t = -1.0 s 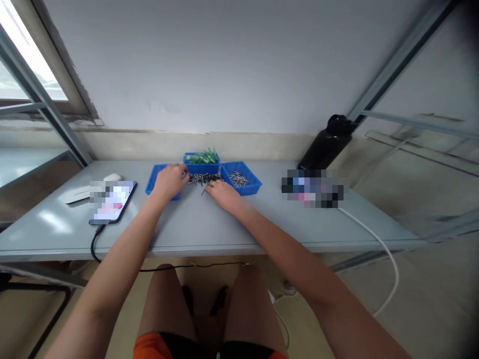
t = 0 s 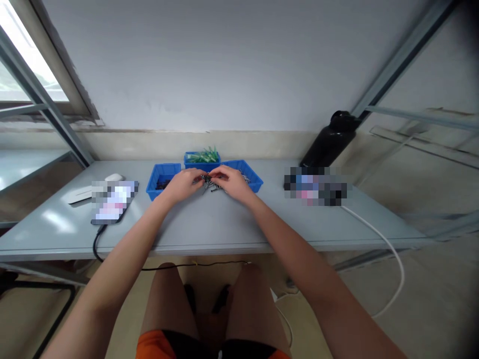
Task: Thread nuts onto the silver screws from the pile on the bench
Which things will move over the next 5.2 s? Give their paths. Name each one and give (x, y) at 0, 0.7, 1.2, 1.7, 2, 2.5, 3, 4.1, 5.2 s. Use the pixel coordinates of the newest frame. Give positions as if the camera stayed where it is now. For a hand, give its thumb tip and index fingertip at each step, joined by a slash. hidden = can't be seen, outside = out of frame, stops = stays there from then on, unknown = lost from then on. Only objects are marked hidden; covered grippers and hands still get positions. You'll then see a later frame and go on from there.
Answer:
silver screw: (210, 176) (210, 177) (216, 172) (222, 166) (221, 168) (214, 175) stops
left hand: (202, 181)/(207, 178) (208, 181)/(208, 183) (209, 192)/(209, 194) (224, 202)/(221, 200) (216, 198)/(220, 198) (209, 177)/(212, 174) (209, 176)/(211, 171) (212, 179)/(211, 179) (212, 181)/(213, 181)
right hand: (211, 179)/(207, 177) (210, 180)/(207, 177) (225, 162)/(222, 159) (222, 167)/(219, 165) (222, 169)/(217, 168) (217, 175)/(214, 178) (217, 174)/(215, 178) (214, 175)/(213, 180) (216, 178)/(213, 180)

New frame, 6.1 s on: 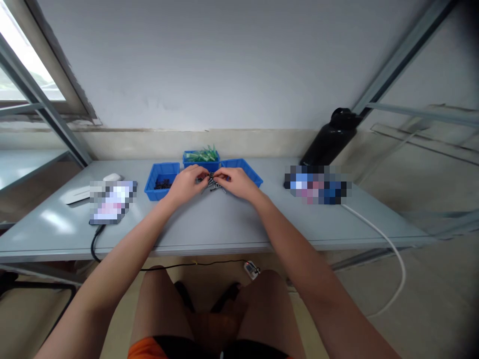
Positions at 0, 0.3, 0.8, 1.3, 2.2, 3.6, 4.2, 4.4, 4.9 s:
left hand: (206, 179)/(208, 178) (206, 178)/(208, 177) (211, 181)/(213, 179) (206, 178)/(207, 176) (205, 175)/(207, 174) (172, 172)/(170, 174) (205, 179)/(209, 178) stops

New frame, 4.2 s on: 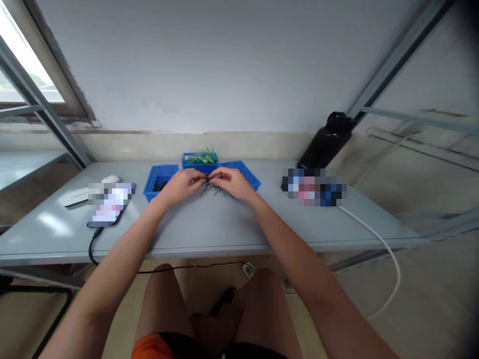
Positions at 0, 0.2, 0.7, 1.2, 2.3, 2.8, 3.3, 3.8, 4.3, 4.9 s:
right hand: (211, 180)/(208, 179) (210, 181)/(208, 180) (211, 181)/(209, 180) (211, 182)/(207, 182) (211, 180)/(208, 183) (212, 179)/(210, 182) (211, 182)/(207, 184) (209, 185)/(208, 189) (210, 184)/(206, 185) (211, 183)/(205, 185)

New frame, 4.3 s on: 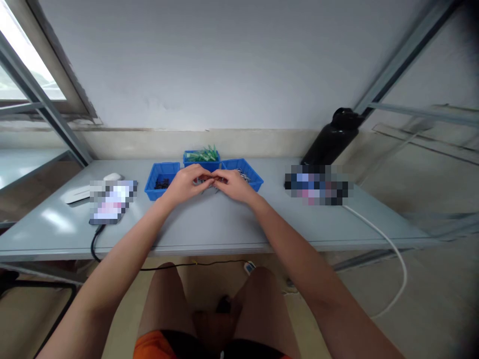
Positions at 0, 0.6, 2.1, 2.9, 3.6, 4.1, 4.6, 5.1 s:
left hand: (212, 181)/(211, 179) (213, 181)/(212, 179) (212, 180)/(210, 178) (208, 183)/(210, 183) (173, 178)/(169, 182) (191, 174)/(194, 173) (202, 222)/(212, 212) (208, 201)/(209, 202)
right hand: (212, 182)/(207, 183) (212, 181)/(206, 183) (212, 180)/(207, 181) (211, 179)/(209, 180) (215, 190)/(210, 191) (216, 191)/(212, 192) (212, 194)/(211, 195) (211, 184)/(205, 186)

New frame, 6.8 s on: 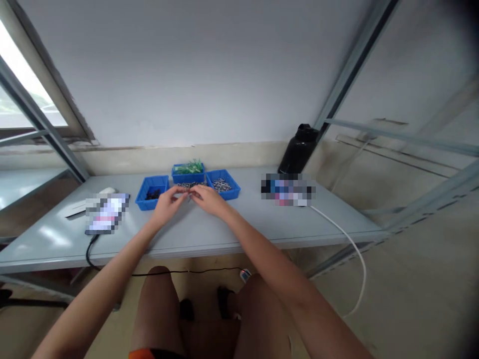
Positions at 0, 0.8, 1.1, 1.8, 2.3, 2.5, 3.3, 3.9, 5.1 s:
silver screw: (189, 191) (193, 205) (196, 205) (190, 204) stops
small dark nut: (187, 192) (191, 206) (193, 206) (188, 205) stops
left hand: (189, 194)/(189, 192) (193, 208)/(195, 207) (193, 207)/(195, 208) (187, 209)/(188, 207) (189, 208)/(191, 206) (188, 206)/(189, 204) (190, 208)/(191, 207) (189, 207)/(189, 205) (187, 204)/(188, 206)
right hand: (192, 195)/(188, 195) (196, 205)/(193, 207) (196, 205)/(194, 208) (191, 203)/(192, 208) (195, 202)/(194, 203) (194, 203)/(192, 207) (193, 204)/(192, 209) (194, 200)/(192, 204) (199, 200)/(196, 204)

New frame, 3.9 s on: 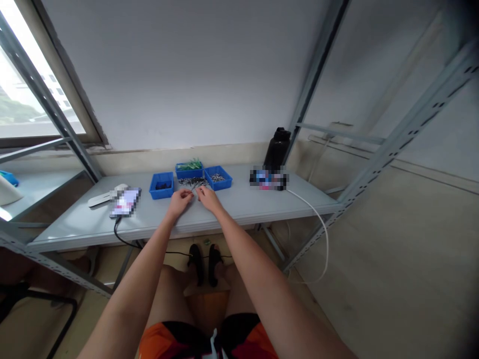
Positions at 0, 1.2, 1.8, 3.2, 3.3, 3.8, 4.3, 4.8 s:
right hand: (196, 190)/(195, 194) (201, 190)/(198, 193) (199, 193)/(195, 195) (200, 191)/(196, 192) (200, 191)/(197, 192) (203, 196)/(197, 192) (205, 194)/(198, 191) (206, 190)/(208, 175)

